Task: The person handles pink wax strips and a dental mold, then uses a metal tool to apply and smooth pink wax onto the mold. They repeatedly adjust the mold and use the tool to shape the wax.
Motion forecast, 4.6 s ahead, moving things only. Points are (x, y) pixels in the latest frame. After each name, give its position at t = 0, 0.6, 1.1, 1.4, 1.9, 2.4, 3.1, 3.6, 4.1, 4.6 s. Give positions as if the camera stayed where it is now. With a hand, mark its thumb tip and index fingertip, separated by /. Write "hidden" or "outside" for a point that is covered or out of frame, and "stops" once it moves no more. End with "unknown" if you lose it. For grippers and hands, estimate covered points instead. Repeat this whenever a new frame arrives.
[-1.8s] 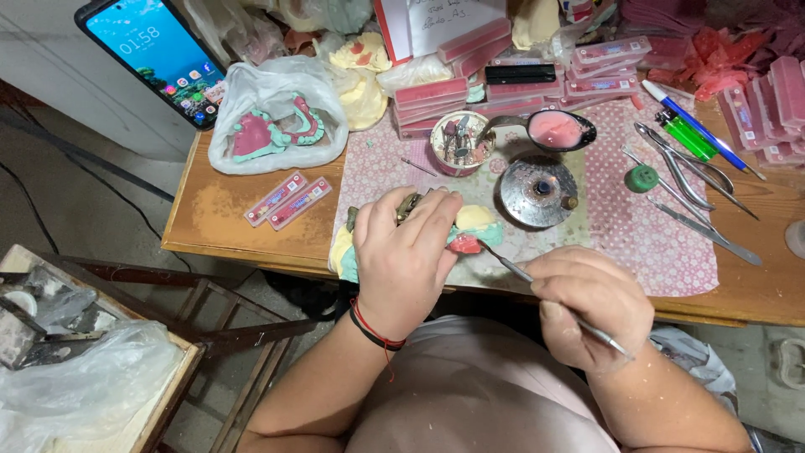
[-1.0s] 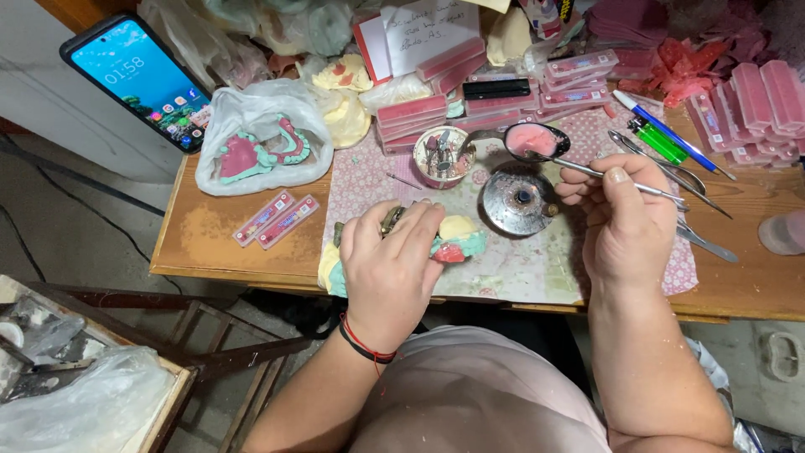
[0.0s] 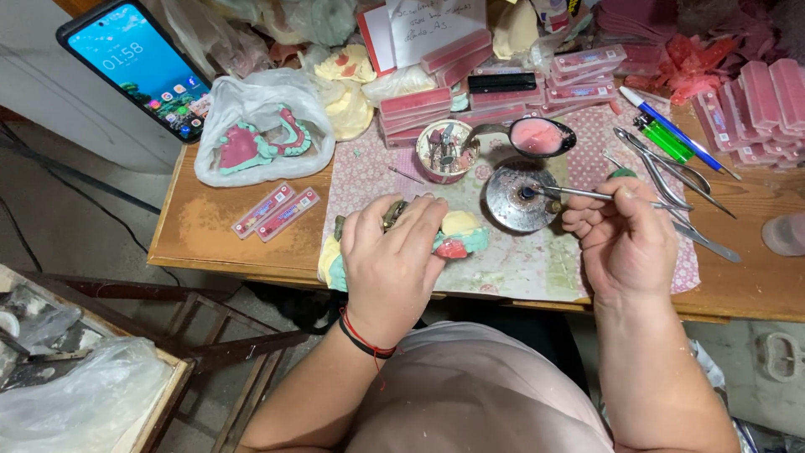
green and yellow dental mold on hinged metal articulator: (423, 240) (423, 240) (419, 237) (418, 237) (416, 240) (416, 242) (419, 239) (427, 240) (455, 253) (482, 285)
long metal wax spatula: (606, 196) (568, 240) (535, 303) (539, 298) (543, 248) (540, 249) (563, 252) (586, 241) (546, 244) (536, 248)
left hand: (439, 256)/(441, 205) (442, 254)/(442, 203) (444, 252)/(441, 200) (444, 250)/(440, 201) (443, 251)/(439, 203) (441, 247)/(437, 206) (442, 254)/(439, 204) (446, 243)/(446, 212) (455, 255)/(459, 225) (499, 299)/(494, 252)
right hand: (618, 194)/(603, 189) (582, 236)/(564, 235) (536, 308)/(519, 292) (541, 302)/(525, 286) (544, 249)/(528, 245) (524, 246)/(509, 252) (556, 252)/(539, 246) (583, 252)/(559, 235) (504, 277)/(530, 267) (504, 312)/(536, 279)

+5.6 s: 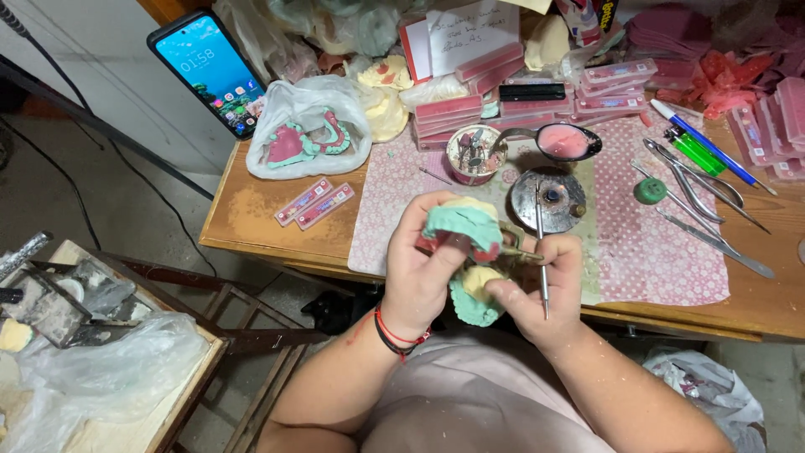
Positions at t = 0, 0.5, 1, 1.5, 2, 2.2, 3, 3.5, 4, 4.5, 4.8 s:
green and yellow dental mold on hinged metal articulator: (473, 255) (468, 254) (478, 262) (488, 266) stops
long metal wax spatula: (542, 252) (553, 255) (636, 181) (634, 183) (632, 180) (632, 181) (624, 206) (575, 240) (581, 275) (542, 302) (537, 307)
left hand: (462, 235)/(453, 200) (442, 223)/(438, 201) (457, 222)/(459, 199) (469, 226)/(473, 203) (470, 232)/(473, 206) (469, 232)/(471, 206) (474, 235)/(478, 210) stops
right hand: (490, 285)/(539, 263) (505, 267)/(542, 261) (631, 179)/(630, 169) (634, 178)/(621, 171) (638, 175)/(619, 171) (643, 178)/(624, 171) (640, 202)/(623, 199) (587, 239)/(569, 236) (580, 277)/(566, 263) (535, 308)/(528, 292) (527, 302)/(516, 288)

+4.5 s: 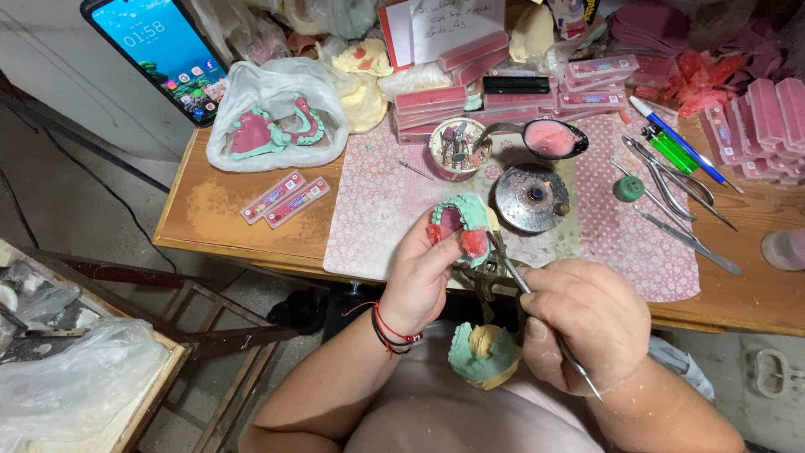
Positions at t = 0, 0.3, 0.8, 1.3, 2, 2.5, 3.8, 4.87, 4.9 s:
long metal wax spatula: (545, 315) (538, 320) (620, 274) (619, 179) (622, 196) (612, 209) (597, 261) (582, 252) (585, 248)
right hand: (538, 322)/(529, 304) (528, 315)/(515, 298) (604, 309)/(590, 283) (629, 174)/(619, 169) (631, 193)/(618, 192) (628, 204)/(612, 204) (584, 242)/(569, 257) (562, 236)/(554, 254) (562, 234)/(554, 253)

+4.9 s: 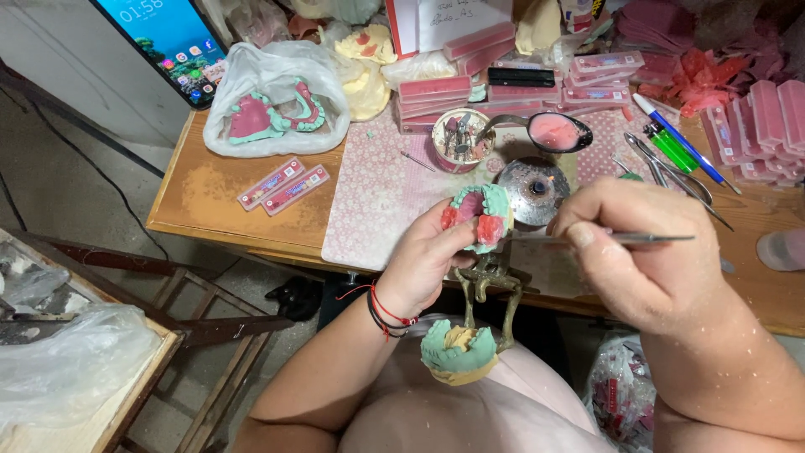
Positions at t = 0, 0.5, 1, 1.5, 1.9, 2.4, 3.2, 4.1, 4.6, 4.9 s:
green and yellow dental mold on hinged metal articulator: (483, 268) (482, 267) (439, 229) (417, 186) (416, 181) (420, 175) (420, 177) (415, 180) (418, 186) (418, 190)
long metal wax spatula: (596, 239) (636, 229) (656, 175) (626, 208) (603, 216) (603, 217) (608, 221) stops
left hand: (478, 222)/(484, 206) (478, 221)/(484, 206) (435, 178)/(432, 151) (407, 139)/(397, 118) (407, 136)/(390, 114) (412, 137)/(395, 108) (412, 136)/(395, 111) (409, 141)/(395, 124) (411, 159)/(394, 134) (420, 176)/(397, 139)
right hand: (574, 224)/(563, 244) (616, 214)/(598, 219) (664, 164)/(655, 166) (632, 225)/(623, 219) (601, 222)/(605, 210) (549, 228)/(545, 218) (544, 231)/(544, 226) (560, 227)/(564, 223) (616, 181)/(644, 191) (599, 116)/(594, 105)

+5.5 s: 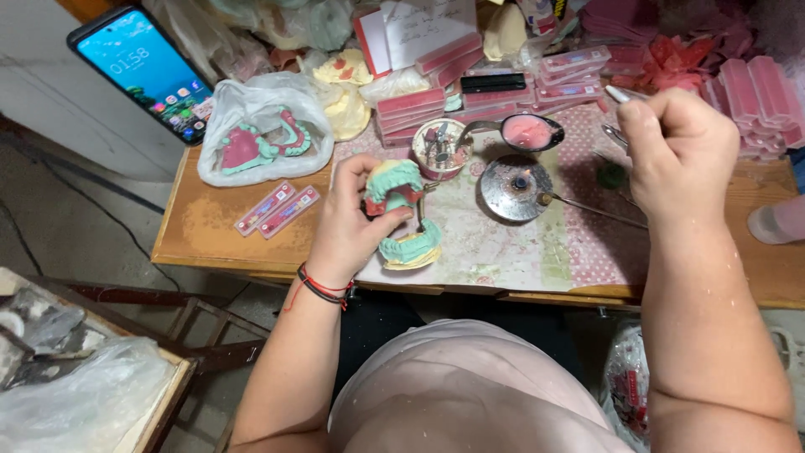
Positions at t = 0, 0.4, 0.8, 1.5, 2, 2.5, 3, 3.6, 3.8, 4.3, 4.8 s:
green and yellow dental mold on hinged metal articulator: (401, 213) (402, 217) (399, 219) (410, 242) (412, 246) (427, 239) (429, 240) (431, 237) (432, 237) (435, 236) (404, 221)
left hand: (409, 215)/(377, 171) (394, 226)/(382, 169) (360, 227)/(374, 175) (413, 281)/(400, 209) (407, 276)/(407, 212) (434, 270)/(417, 205) (419, 266)/(422, 202) (417, 262)/(434, 217) (425, 271)/(440, 212) (440, 259)/(459, 219) (351, 191)/(384, 149)
right hand: (629, 104)/(633, 133) (465, 279)/(504, 193) (410, 272)/(440, 176) (422, 282)/(437, 208) (425, 280)/(436, 204) (437, 283)/(449, 198) (429, 281)/(447, 200) (428, 275)/(452, 184) (428, 278)/(455, 182) stops

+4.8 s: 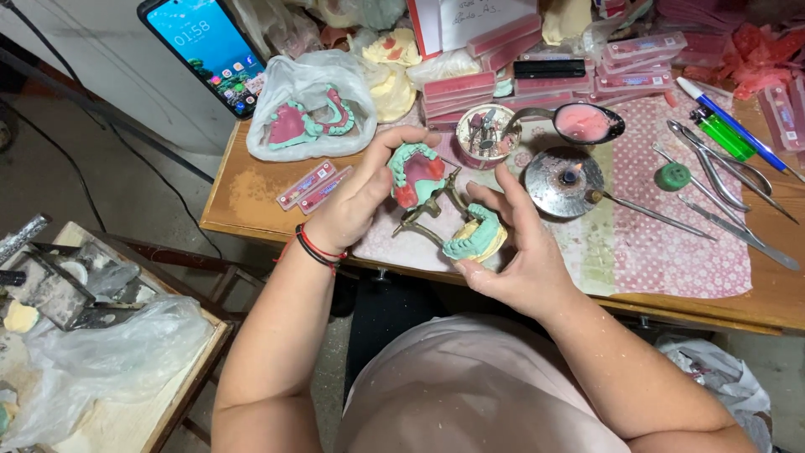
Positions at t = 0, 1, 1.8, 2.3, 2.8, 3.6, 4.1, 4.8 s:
green and yellow dental mold on hinged metal articulator: (443, 205) (440, 202) (334, 204) (414, 207) (445, 212) (390, 207) (383, 210) (382, 213)
small thin metal bur: (443, 158) (443, 158) (443, 158) (443, 158) (443, 158) (439, 161) (436, 163) (516, 142)
left hand: (392, 170)/(429, 130) (439, 196)/(395, 139) (341, 186)/(263, 145) (418, 199)/(363, 136) (446, 205)/(416, 136) (389, 200)/(347, 135) (383, 203)/(342, 139) (381, 206)/(343, 145)
right hand: (457, 267)/(502, 165) (666, 213)/(687, 218) (358, 321)/(359, 247) (546, 305)/(592, 247) outside (445, 184)/(442, 185) (448, 185)/(445, 185) (541, 189)/(521, 148)

